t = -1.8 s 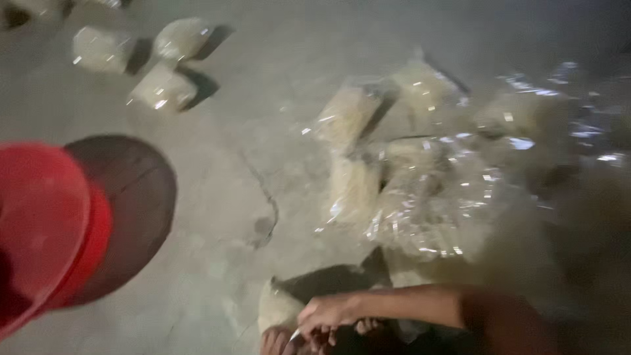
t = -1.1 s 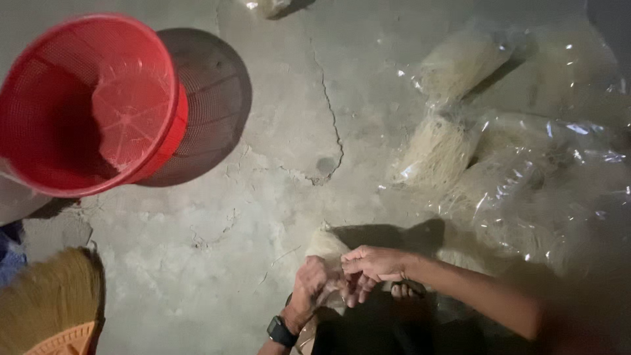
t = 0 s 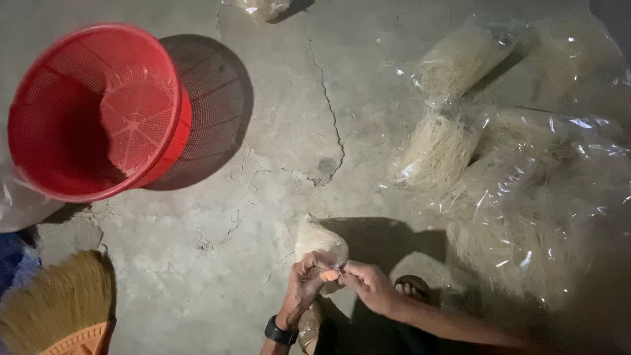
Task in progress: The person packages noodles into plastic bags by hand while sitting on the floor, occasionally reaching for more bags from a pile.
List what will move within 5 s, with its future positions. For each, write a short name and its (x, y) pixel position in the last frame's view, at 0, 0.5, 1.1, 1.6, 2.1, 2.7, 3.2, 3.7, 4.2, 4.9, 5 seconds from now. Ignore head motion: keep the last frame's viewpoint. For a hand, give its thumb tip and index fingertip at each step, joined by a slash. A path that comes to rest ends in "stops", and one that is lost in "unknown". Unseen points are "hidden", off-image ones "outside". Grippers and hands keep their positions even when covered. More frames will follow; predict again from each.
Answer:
clear plastic bag of noodles: (320, 248) (314, 251) (318, 252) (326, 256) (321, 259) (326, 263) (331, 277) (336, 282) (333, 284) (338, 281) (337, 280)
left hand: (338, 279)/(332, 278) (327, 276)/(318, 281) (323, 293)/(324, 288) (321, 294)/(322, 285) (312, 293)/(316, 282) (315, 301)/(322, 292) (324, 294)/(321, 293) (327, 310)/(335, 308) (336, 314)/(337, 314) (325, 305)/(324, 311) (324, 304)/(323, 316)
right hand: (343, 280)/(347, 290) (327, 287)/(333, 287) (320, 279)/(319, 277) (317, 288)/(305, 272) (324, 276)/(327, 279) (342, 262)/(346, 268) (330, 275)/(337, 283) (333, 282)/(334, 288) (333, 285)/(340, 291) (330, 293)/(338, 298) (331, 295)/(335, 301)

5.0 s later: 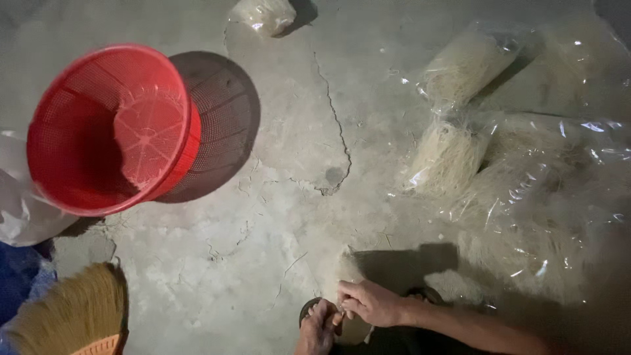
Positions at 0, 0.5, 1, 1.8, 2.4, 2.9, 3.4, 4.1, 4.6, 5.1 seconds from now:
clear plastic bag of noodles: (348, 291) (351, 289) (339, 276) (336, 280) (335, 270) (335, 272) (336, 275) (327, 278) (324, 271) (322, 270)
left hand: (335, 315)/(335, 327) (341, 288)/(344, 295) (328, 288)/(331, 274) (337, 314)/(337, 301) (346, 300)/(343, 296) (345, 310)/(340, 307) (336, 308)/(338, 309) (330, 303)/(324, 311) (328, 299)/(318, 308) (327, 300)/(324, 294)
right hand: (342, 306)/(346, 312) (355, 307)/(355, 316) (338, 292)/(346, 297) (337, 294)/(339, 299) (337, 296)/(343, 299) (340, 298)/(325, 297) (338, 299)/(348, 296) (335, 307)/(349, 308) (333, 284)/(321, 285) (337, 292)/(321, 288)

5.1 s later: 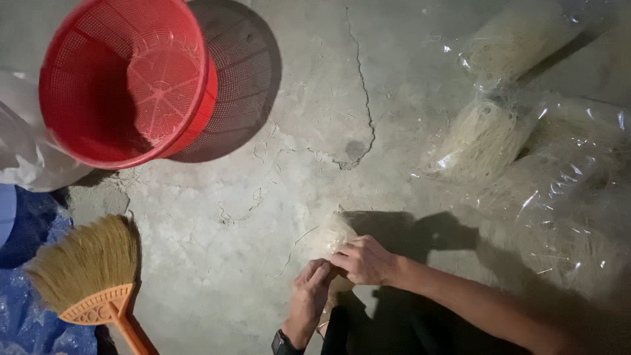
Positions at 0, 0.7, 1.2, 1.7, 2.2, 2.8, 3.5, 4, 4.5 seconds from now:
clear plastic bag of noodles: (334, 245) (335, 248) (334, 248) (331, 245) (327, 246) (341, 254) (350, 225) stops
left hand: (337, 274)/(335, 269) (337, 268)/(328, 274) (329, 272)/(327, 275) (319, 285)/(320, 278) (302, 279)/(307, 273) (330, 268)/(333, 263) (340, 253)/(342, 252) (345, 253)/(351, 256) (351, 254)/(354, 256)
right hand: (347, 268)/(332, 263) (331, 272)/(329, 268) (340, 274)/(337, 271) (325, 281)/(324, 267) (323, 276)/(313, 261) (333, 251)/(323, 249) (351, 250)/(357, 245) (360, 241)/(361, 240) (360, 247)/(367, 239)

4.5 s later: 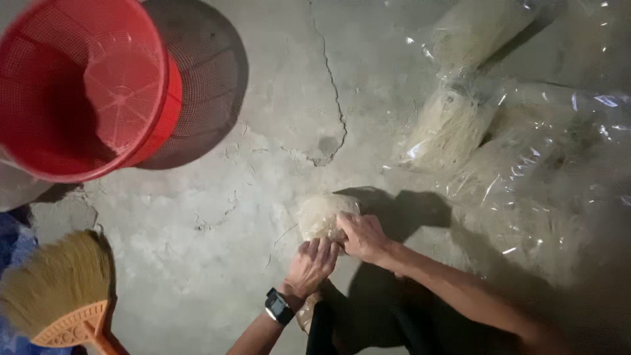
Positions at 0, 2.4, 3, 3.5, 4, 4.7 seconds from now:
clear plastic bag of noodles: (450, 128) (450, 128) (376, 185) (337, 206) (345, 226) (343, 219)
left hand: (330, 249)/(333, 251) (414, 344)/(422, 337) (309, 229)/(318, 230) (332, 243)/(328, 240) (315, 283)/(292, 220) (334, 233)/(308, 207)
right hand: (340, 242)/(346, 233) (397, 194)/(398, 152) (339, 241)/(344, 247) (344, 231)/(363, 191) (371, 256)/(373, 209) (345, 231)/(351, 184)

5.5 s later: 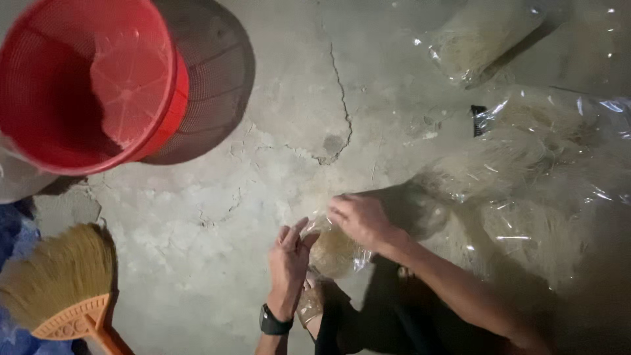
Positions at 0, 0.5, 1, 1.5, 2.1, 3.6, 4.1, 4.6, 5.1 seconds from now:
clear plastic bag of noodles: (333, 246) (332, 252) (321, 236) (319, 225) (314, 221) (309, 231) (312, 229) (315, 236) (323, 235)
left hand: (317, 240)/(307, 225) (319, 268)/(313, 257) (310, 296)/(276, 253) (327, 260)/(326, 256) (313, 246)/(305, 251) (312, 233)/(312, 234) (318, 228)/(316, 225) (281, 249)/(278, 248) (292, 258)/(289, 263)
right hand: (329, 217)/(333, 217) (331, 225)/(330, 228) (337, 208)/(334, 214) (338, 257)/(338, 252) (330, 248)/(334, 251) (328, 245)/(333, 247) (327, 237)/(331, 240) (356, 246)/(353, 245) (371, 248)/(382, 252)

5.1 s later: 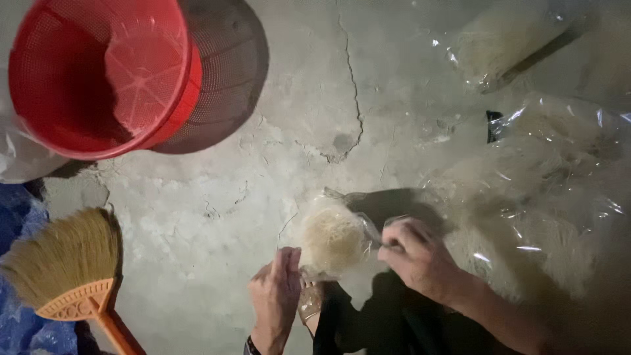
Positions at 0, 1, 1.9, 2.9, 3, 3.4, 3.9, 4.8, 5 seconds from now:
clear plastic bag of noodles: (331, 237) (340, 242) (337, 246) (325, 248) (322, 244) (322, 246) (323, 249) stops
left hand: (298, 258)/(295, 263) (316, 278)/(301, 278) (307, 246)/(319, 248) (290, 240)/(305, 255) (286, 243)/(304, 257) (288, 244)/(298, 261) (307, 263)/(322, 249) (302, 250)/(320, 257) (299, 239)/(314, 232)
right hand: (379, 253)/(390, 258) (394, 267)/(395, 235) (370, 240)/(360, 238) (345, 228)/(344, 230) (345, 224)/(338, 231) (342, 227)/(328, 212) (343, 229)/(338, 241) (336, 236)/(328, 243) (328, 240)/(319, 239)

